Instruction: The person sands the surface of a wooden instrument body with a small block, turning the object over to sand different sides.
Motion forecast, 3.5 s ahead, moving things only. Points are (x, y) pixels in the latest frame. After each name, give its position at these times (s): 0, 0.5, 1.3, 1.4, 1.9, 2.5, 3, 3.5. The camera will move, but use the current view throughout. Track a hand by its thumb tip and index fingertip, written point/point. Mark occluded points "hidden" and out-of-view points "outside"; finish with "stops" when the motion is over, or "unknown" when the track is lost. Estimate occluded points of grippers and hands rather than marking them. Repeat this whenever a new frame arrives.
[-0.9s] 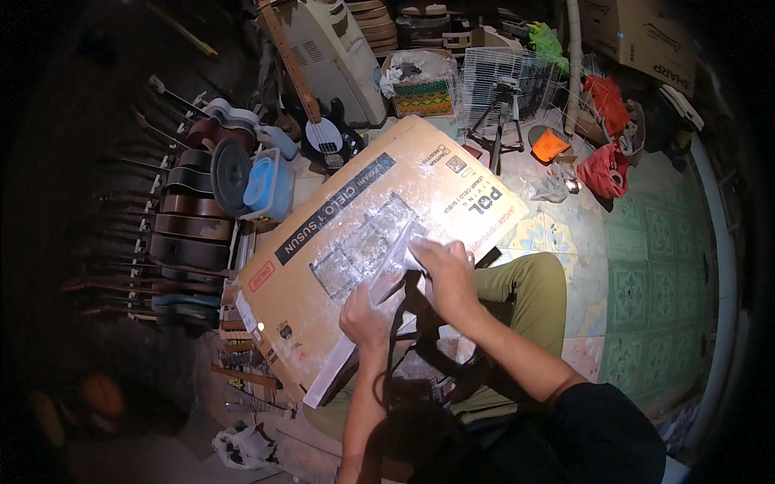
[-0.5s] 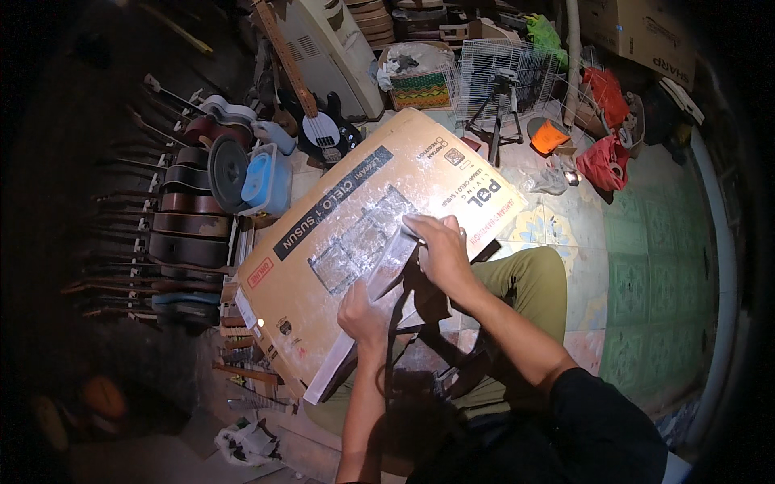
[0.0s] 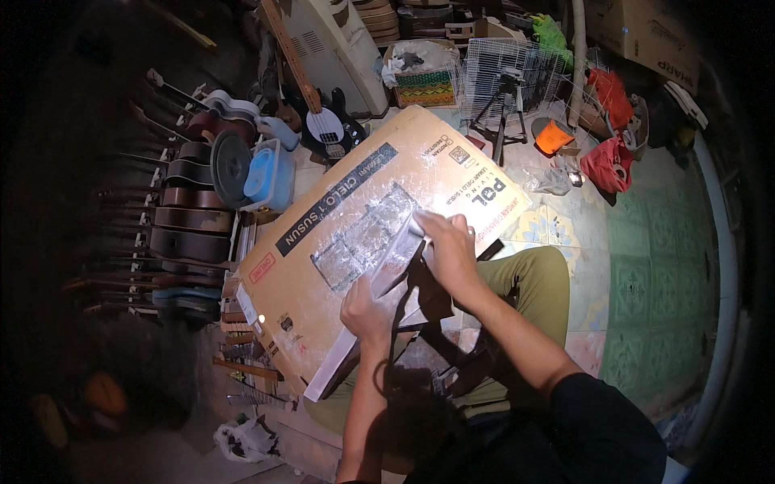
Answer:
wooden guitar body: (385, 299) (382, 298) (385, 294) (376, 292) (379, 291) (365, 288) (336, 259) (345, 279)
small sanding block: (419, 221) (415, 228) (433, 213) (441, 215) (430, 263) (430, 263) (411, 268) (471, 274)
left hand: (382, 285)/(368, 282) (390, 280)/(367, 274) (393, 277)/(368, 273) (384, 274)/(357, 269) (389, 248)/(382, 216) (369, 274)/(339, 254) (310, 246)/(290, 252) (323, 278)/(312, 280)
right hand: (436, 239)/(417, 218) (432, 246)/(411, 224) (447, 229)/(428, 210) (450, 226)/(436, 212) (451, 312)/(443, 300) (442, 308)/(437, 302) (414, 284)/(412, 258) (472, 291)/(470, 269)

